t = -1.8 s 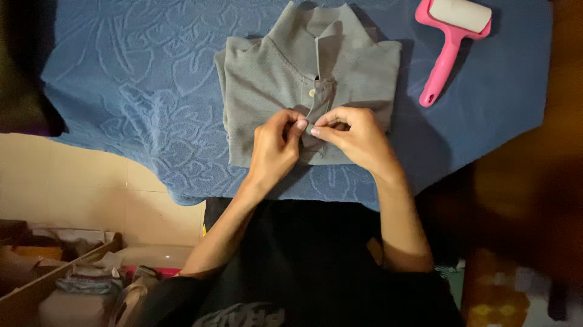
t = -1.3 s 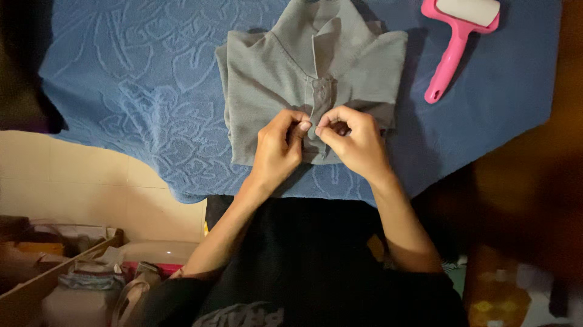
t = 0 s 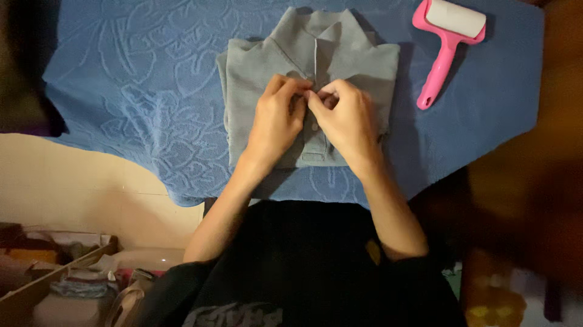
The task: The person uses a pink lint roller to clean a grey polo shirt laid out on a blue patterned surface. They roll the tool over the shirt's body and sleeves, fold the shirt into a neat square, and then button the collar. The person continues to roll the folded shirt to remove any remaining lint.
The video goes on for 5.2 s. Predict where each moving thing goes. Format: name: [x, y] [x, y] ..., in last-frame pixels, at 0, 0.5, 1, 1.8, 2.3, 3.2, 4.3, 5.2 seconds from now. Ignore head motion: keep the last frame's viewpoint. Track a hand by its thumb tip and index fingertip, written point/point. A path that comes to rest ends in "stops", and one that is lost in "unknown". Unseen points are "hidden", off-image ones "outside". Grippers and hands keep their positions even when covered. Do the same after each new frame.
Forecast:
left hand: [302, 97]/[308, 83] [306, 100]/[311, 91] [302, 97]/[302, 94] [311, 112]/[306, 94] [312, 98]/[309, 97] [302, 92]/[306, 95] [300, 92]/[299, 88] [311, 94]/[306, 88]
right hand: [310, 95]/[321, 98] [323, 93]/[325, 95] [323, 98]/[328, 96] [331, 103]/[331, 103] [326, 99]/[330, 99] [316, 99]/[318, 93] [311, 104]/[318, 91] [315, 102]/[321, 93]

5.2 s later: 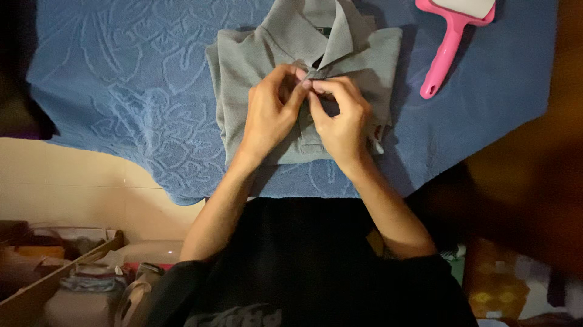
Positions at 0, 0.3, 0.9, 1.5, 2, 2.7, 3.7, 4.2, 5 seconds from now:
left hand: [306, 84]/[301, 78] [300, 84]/[300, 81] [301, 85]/[301, 82] [301, 84]/[295, 78] [293, 83]/[293, 76] [301, 83]/[299, 77] [301, 86]/[298, 79] [306, 89]/[305, 88] [304, 83]/[308, 80]

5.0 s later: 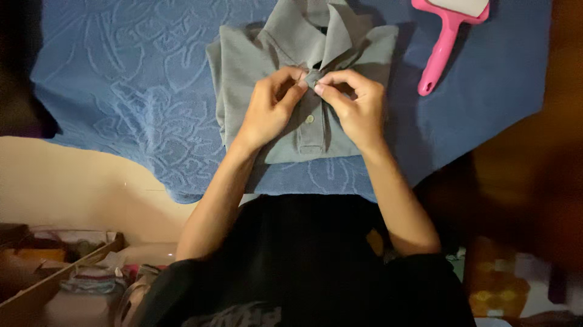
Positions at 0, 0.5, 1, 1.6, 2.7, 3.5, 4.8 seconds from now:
pink lint roller: [449, 28] [449, 28] [449, 28] [449, 28] [449, 28] [449, 28] [407, 39]
left hand: [303, 83]/[307, 80] [317, 87]/[307, 82] [305, 82]/[308, 83] [307, 83]/[306, 76] [296, 83]/[297, 77] [281, 64]/[260, 21] [248, 162]/[228, 75]
right hand: [318, 87]/[322, 82] [324, 83]/[323, 81] [321, 83]/[319, 82] [320, 80]/[321, 78] [313, 79]/[315, 78] [305, 69]/[295, 27] [423, 98]/[432, 62]

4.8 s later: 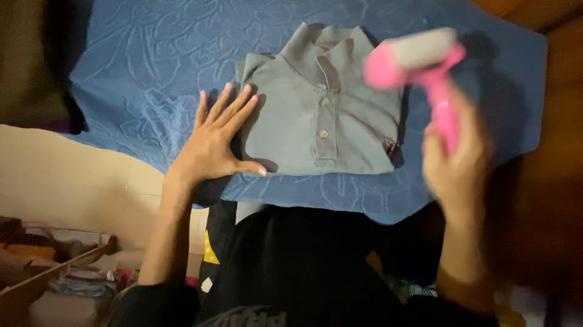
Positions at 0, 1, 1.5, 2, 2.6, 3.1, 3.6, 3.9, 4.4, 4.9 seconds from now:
pink lint roller: [430, 80] [354, 179] [388, 103] [412, 181] [475, 109] [472, 96] [472, 96] [473, 106] [400, 155] [395, 83]
left hand: [266, 178]/[255, 95] [262, 181]/[249, 96] [332, 175]/[311, 100] [330, 177]/[312, 99] [375, 190]/[389, 175] [383, 195]/[384, 187] [347, 185]/[361, 155] [304, 162]/[279, 108] [289, 123]/[275, 78] [287, 114]/[255, 60]
right hand: [438, 130]/[449, 99] [372, 224]/[363, 192] [369, 133]/[381, 103] [395, 218]/[405, 190] [433, 124]/[458, 105] [367, 60]/[392, 67] [419, 95]/[446, 71] [446, 142]/[474, 119] [390, 193]/[391, 163] [363, 117]/[376, 80]

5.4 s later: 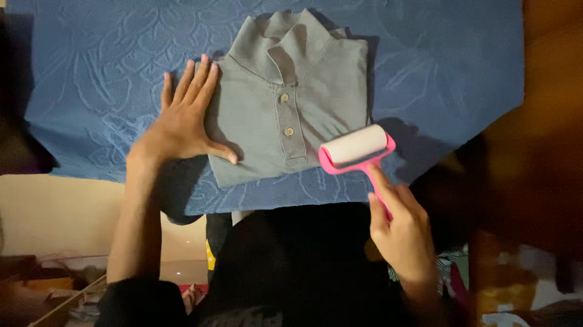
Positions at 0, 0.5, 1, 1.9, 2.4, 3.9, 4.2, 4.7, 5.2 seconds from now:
pink lint roller: [365, 164] [329, 90] [233, 129] [236, 154] [219, 129] [348, 126] [355, 117] [346, 96] [352, 163]
left hand: [237, 168]/[213, 63] [235, 195]/[206, 93] [238, 191]/[183, 88] [241, 190]/[202, 96] [240, 192]/[189, 96] [281, 142]/[254, 61] [275, 137]/[245, 58] [271, 126]/[236, 64] [283, 188]/[263, 124]
right hand: [373, 196]/[371, 163] [344, 119]/[345, 82] [264, 160]/[245, 122] [276, 179]/[257, 149] [259, 156]/[238, 124] [361, 152]/[356, 119] [359, 143]/[357, 111] [347, 124]/[348, 86] [360, 189]/[358, 163]

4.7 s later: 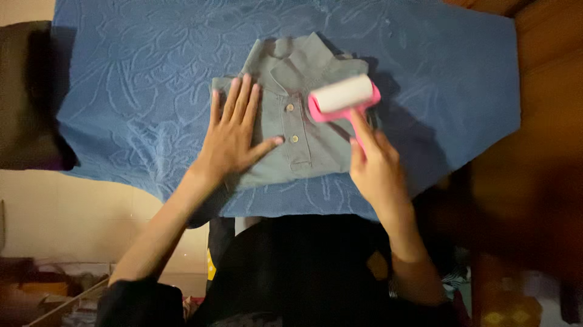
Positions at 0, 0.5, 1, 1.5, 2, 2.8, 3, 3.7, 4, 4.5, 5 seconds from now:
grey polo shirt: [291, 116] [291, 116] [291, 116] [291, 116] [293, 121] [296, 67] [293, 75] [296, 115] stops
pink lint roller: [352, 113] [356, 174] [382, 88] [412, 104] [412, 104] [412, 104] [412, 104] [405, 98] [440, 102] [349, 107] [362, 161]
left hand: [282, 140]/[254, 83] [290, 198]/[275, 137] [256, 194]/[263, 176] [314, 201]/[322, 159] [347, 149]/[348, 121] outside/[247, 14] [199, 72]/[194, 50] [229, 141]/[206, 122] [217, 144]/[211, 131] [280, 177]/[246, 110] [283, 186]/[239, 114]
right hand: [353, 140]/[354, 106] [364, 201]/[362, 177] [380, 118]/[390, 83] [381, 149]/[392, 147] [369, 144]/[365, 133] [324, 116]/[286, 108] [350, 99]/[353, 76] [393, 118]/[420, 90] [425, 133]/[448, 108] [346, 132]/[354, 96] [363, 185]/[366, 154]

